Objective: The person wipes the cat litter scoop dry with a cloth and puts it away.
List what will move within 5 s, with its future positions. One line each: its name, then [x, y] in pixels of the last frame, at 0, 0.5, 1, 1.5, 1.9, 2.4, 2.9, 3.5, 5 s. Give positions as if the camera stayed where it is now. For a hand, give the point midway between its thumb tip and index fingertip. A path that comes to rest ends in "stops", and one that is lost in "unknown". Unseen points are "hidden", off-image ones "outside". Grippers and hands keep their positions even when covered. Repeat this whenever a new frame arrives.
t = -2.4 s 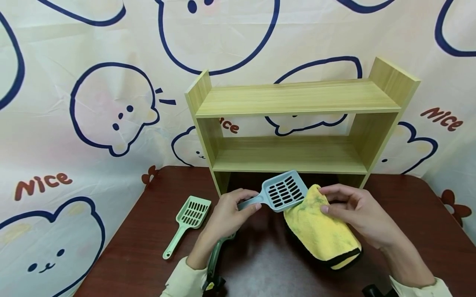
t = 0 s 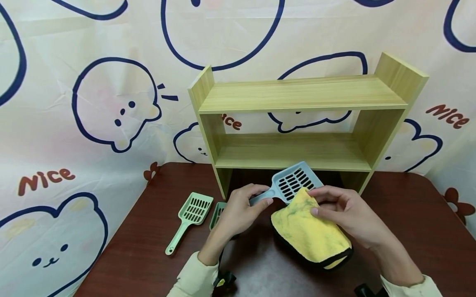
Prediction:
light blue litter scoop: [288, 185] [286, 186] [281, 188] [278, 190] [276, 190] [256, 185] [236, 162] [228, 125] [228, 91]
yellow cloth with black trim: [311, 229] [309, 229] [314, 227] [319, 226] [324, 225] [330, 233] [332, 245] [335, 246] [329, 243]
left hand: [267, 196] [265, 196] [259, 199] [255, 201] [251, 201] [232, 197] [209, 178] [199, 138] [210, 100]
right hand: [304, 204] [305, 204] [312, 201] [319, 197] [325, 196] [335, 203] [338, 213] [340, 214] [335, 212]

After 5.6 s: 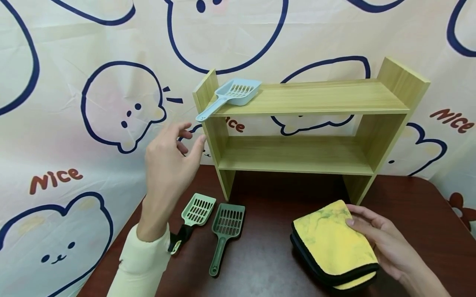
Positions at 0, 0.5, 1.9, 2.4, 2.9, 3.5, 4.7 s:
yellow cloth with black trim: [334, 245] [336, 241] [337, 234] [338, 234] [340, 235] [342, 234] [339, 228]
dark green litter scoop: [227, 229] [227, 229] [227, 229] [229, 228] [233, 228] [240, 224] [265, 202]
left hand: [193, 130] [202, 175] [218, 238] [217, 246] [214, 243] [221, 237] [241, 210]
right hand: [341, 214] [344, 211] [347, 206] [348, 207] [350, 206] [351, 205] [348, 201]

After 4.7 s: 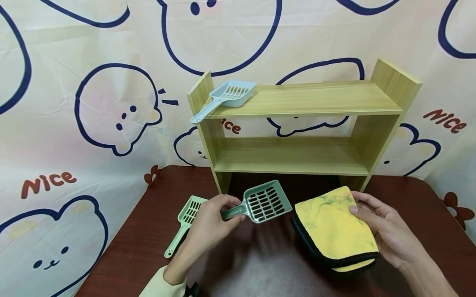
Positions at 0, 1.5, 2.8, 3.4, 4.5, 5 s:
yellow cloth with black trim: [335, 229] [332, 218] [319, 231] [326, 223] [345, 217] [322, 223]
dark green litter scoop: [260, 204] [276, 192] [291, 207] [291, 205] [289, 209] [288, 209]
left hand: [237, 212] [254, 198] [277, 216] [273, 214] [268, 214] [274, 217]
right hand: [344, 202] [339, 190] [311, 196] [324, 190] [349, 182] [320, 190]

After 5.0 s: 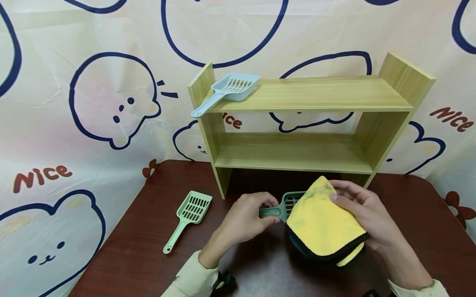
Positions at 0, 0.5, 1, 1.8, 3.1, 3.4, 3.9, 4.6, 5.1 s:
yellow cloth with black trim: [325, 222] [314, 229] [322, 226] [316, 229] [322, 226] [317, 231] [319, 235] [332, 220] [349, 209]
dark green litter scoop: [290, 207] [288, 214] [287, 207] [287, 207] [286, 208] [288, 209] [289, 214] [287, 209] [280, 201]
left hand: [275, 215] [278, 219] [272, 215] [276, 216] [270, 215] [276, 219] [280, 221] [268, 212] [258, 205]
right hand: [323, 189] [309, 196] [321, 197] [313, 200] [319, 198] [311, 203] [310, 206] [334, 193] [357, 186]

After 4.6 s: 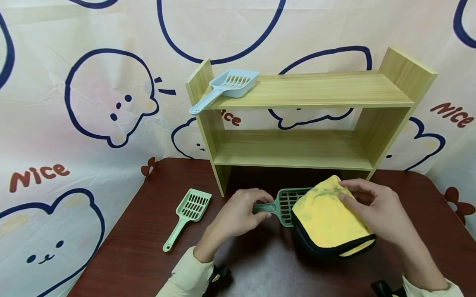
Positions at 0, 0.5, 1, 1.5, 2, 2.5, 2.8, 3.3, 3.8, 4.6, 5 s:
yellow cloth with black trim: [332, 217] [349, 206] [355, 202] [371, 201] [345, 203] [325, 216] [316, 218] [314, 218] [329, 209] [309, 215] [319, 211]
dark green litter scoop: [286, 206] [279, 199] [277, 194] [277, 191] [288, 193] [297, 193] [299, 191] [299, 190] [289, 193] [290, 191] [286, 194]
left hand: [268, 210] [258, 203] [253, 198] [252, 197] [261, 200] [271, 201] [272, 199] [273, 198] [265, 198] [266, 196] [262, 198]
right hand: [334, 190] [357, 183] [366, 178] [374, 175] [350, 179] [330, 184] [322, 186] [320, 187] [337, 181] [319, 185] [326, 181]

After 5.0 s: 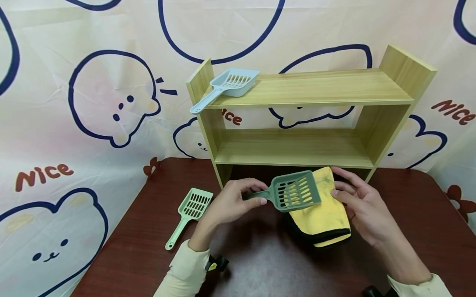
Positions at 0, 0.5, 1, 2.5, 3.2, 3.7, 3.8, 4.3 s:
yellow cloth with black trim: [320, 209] [326, 205] [327, 205] [329, 204] [333, 201] [332, 202] [332, 202] [319, 210]
dark green litter scoop: [287, 192] [287, 193] [287, 192] [289, 194] [288, 200] [293, 206] [294, 207] [302, 208]
left hand: [263, 196] [261, 197] [262, 196] [263, 197] [263, 203] [266, 208] [267, 208] [275, 208]
right hand: [327, 179] [335, 176] [334, 175] [337, 175] [341, 174] [334, 178] [333, 178] [320, 183]

